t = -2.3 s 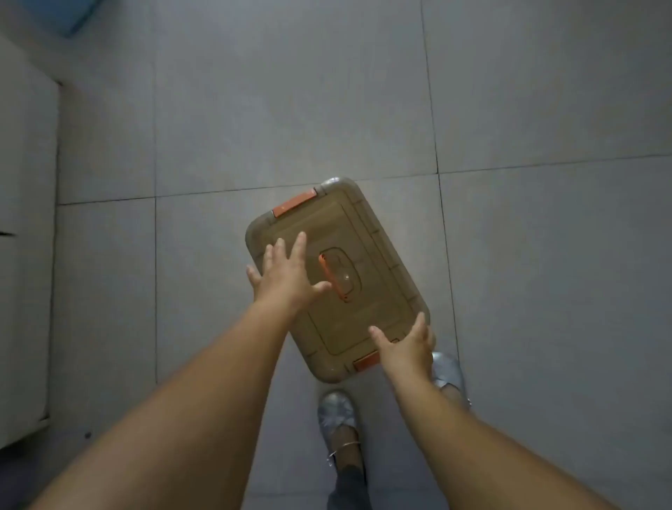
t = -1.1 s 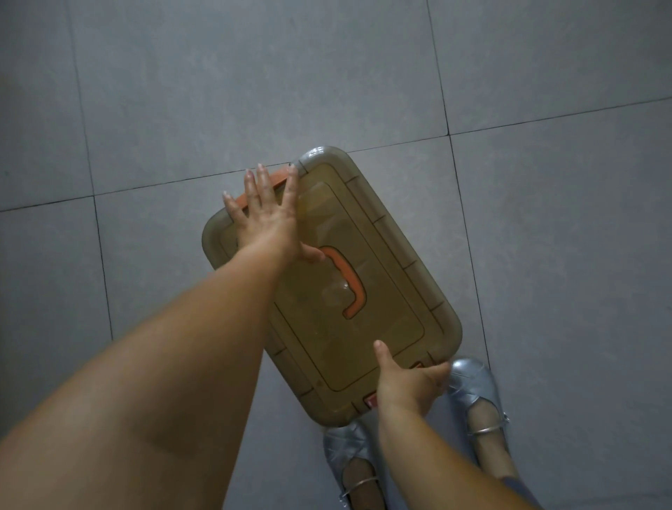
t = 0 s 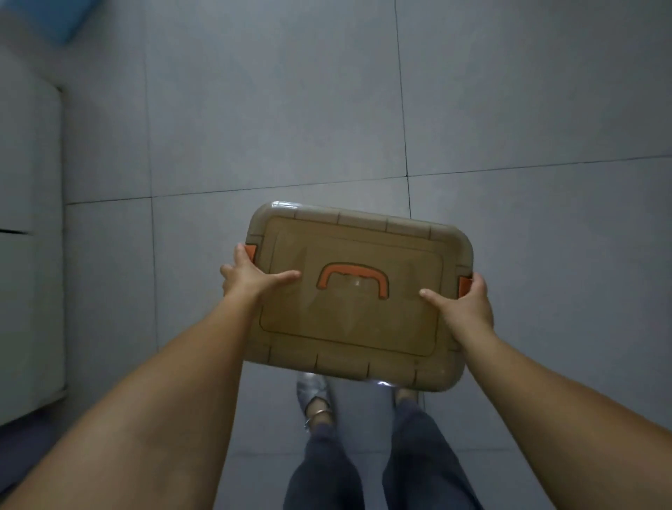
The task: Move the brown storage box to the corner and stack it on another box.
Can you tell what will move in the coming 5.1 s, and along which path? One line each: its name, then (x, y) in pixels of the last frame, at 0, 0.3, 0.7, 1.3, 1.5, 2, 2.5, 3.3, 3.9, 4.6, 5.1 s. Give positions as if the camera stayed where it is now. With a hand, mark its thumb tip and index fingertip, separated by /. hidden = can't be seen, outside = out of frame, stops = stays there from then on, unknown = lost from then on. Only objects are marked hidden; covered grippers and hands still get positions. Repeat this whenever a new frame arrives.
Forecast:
brown-lidded storage box: (355, 297) (373, 229) outside outside outside outside outside outside outside outside outside
left hand: (301, 271)/(242, 244) (265, 212)/(158, 192) outside outside outside outside outside outside outside outside outside
right hand: (420, 286)/(471, 269) (486, 173)/(562, 125) outside outside outside outside outside outside outside outside outside

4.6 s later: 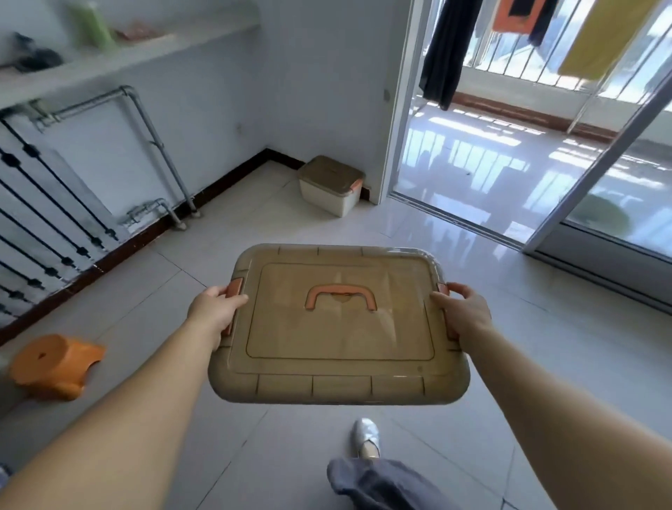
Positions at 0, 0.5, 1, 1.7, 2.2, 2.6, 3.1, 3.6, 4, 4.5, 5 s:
brown-lidded storage box: (339, 322) (322, 189) (318, 144) (329, 152) (332, 155) (333, 156) (333, 154) (335, 157) (336, 160) stops
brown-lidded storage box: (332, 185) (332, 185) (332, 185) (332, 185) (332, 185) (332, 185) (332, 185) (323, 198) (322, 193) (320, 181) (320, 181)
left hand: (248, 291)/(232, 283) (262, 159)/(251, 159) (280, 119)/(273, 118) (308, 131)/(305, 128) (309, 133)/(307, 130) (310, 131)/(307, 129) (299, 155)/(302, 161) (302, 161)/(304, 166) (301, 163)/(302, 172) (293, 168)/(292, 175) (313, 142)/(312, 141)
right hand: (430, 288)/(440, 279) (376, 155)/(386, 155) (361, 127)/(369, 132) (359, 147)/(367, 150) (358, 149)/(366, 150) (358, 148)/(366, 149) (349, 181)/(348, 186) (344, 190)/(346, 189) (345, 191)/(348, 189) (346, 191)/(353, 192) (340, 159)/(344, 167)

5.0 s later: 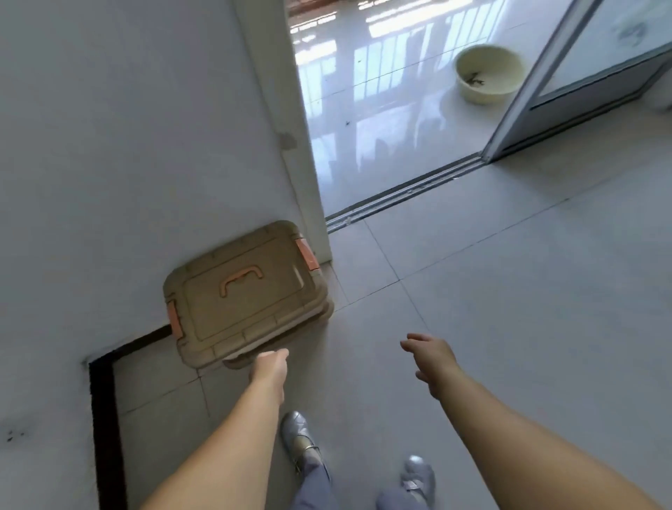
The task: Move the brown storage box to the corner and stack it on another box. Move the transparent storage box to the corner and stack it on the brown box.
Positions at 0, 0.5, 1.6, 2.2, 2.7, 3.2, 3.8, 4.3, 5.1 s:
left hand: (285, 353)/(287, 358) (656, 323)/(618, 314) outside outside outside outside outside outside outside
right hand: (403, 347)/(404, 337) outside unknown

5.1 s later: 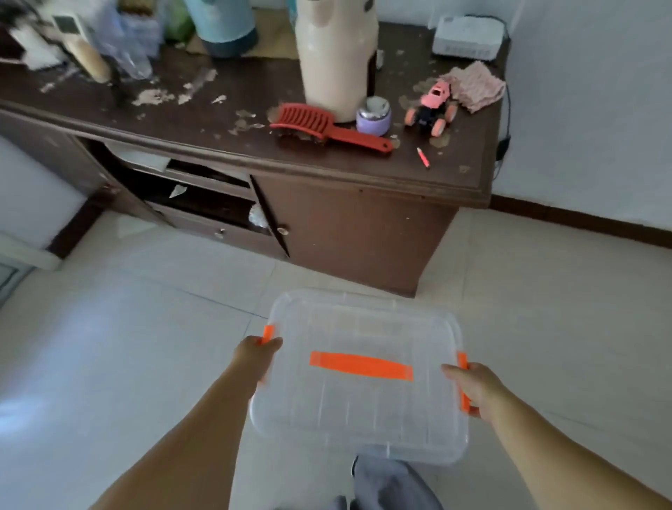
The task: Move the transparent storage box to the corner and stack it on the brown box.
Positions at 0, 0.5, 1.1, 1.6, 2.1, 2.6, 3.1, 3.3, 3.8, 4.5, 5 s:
transparent box with orange handle: (360, 374) outside outside outside hidden hidden hidden hidden hidden hidden hidden
left hand: (279, 341)/(277, 350) outside outside unknown
right hand: (439, 368)/(446, 377) (266, 427)/(283, 420) outside outside unknown

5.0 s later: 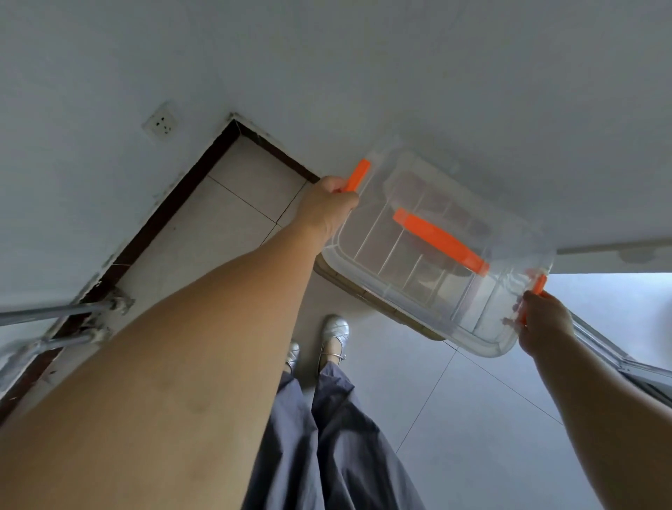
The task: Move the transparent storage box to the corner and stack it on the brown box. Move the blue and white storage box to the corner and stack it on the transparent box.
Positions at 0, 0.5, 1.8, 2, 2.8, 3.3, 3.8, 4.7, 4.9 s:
left hand: (356, 199)/(355, 184) (389, 232)/(377, 190) outside outside outside outside outside unknown
right hand: (522, 298)/(514, 286) (543, 313)/(541, 311) outside outside outside outside outside unknown

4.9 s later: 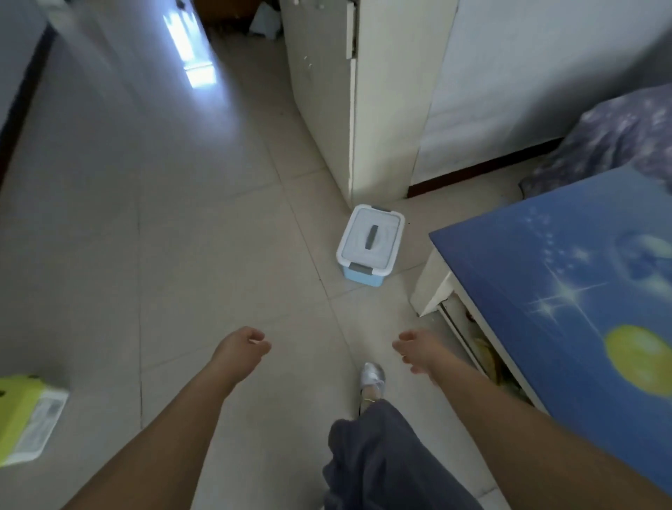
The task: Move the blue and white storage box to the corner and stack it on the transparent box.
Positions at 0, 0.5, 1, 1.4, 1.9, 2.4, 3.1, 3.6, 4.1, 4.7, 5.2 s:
blue and white storage box: (371, 244) (371, 244) (371, 244) (370, 244) (366, 253) (369, 227) (398, 214) (476, 428) outside hidden hidden
left hand: (268, 342)/(264, 336) (345, 185)/(346, 190) (368, 186)/(368, 189) (376, 210)/(379, 208) (381, 220)/(379, 213) (373, 182)/(370, 179) (424, 154)/(427, 151) (535, 334)/(536, 324) outside unknown
right hand: (392, 343)/(398, 338) (398, 230)/(395, 231) (364, 229)/(363, 233) (370, 253)/(367, 260) (371, 261)/(362, 268) (386, 230)/(377, 246) (402, 232)/(377, 237) outside outside unknown

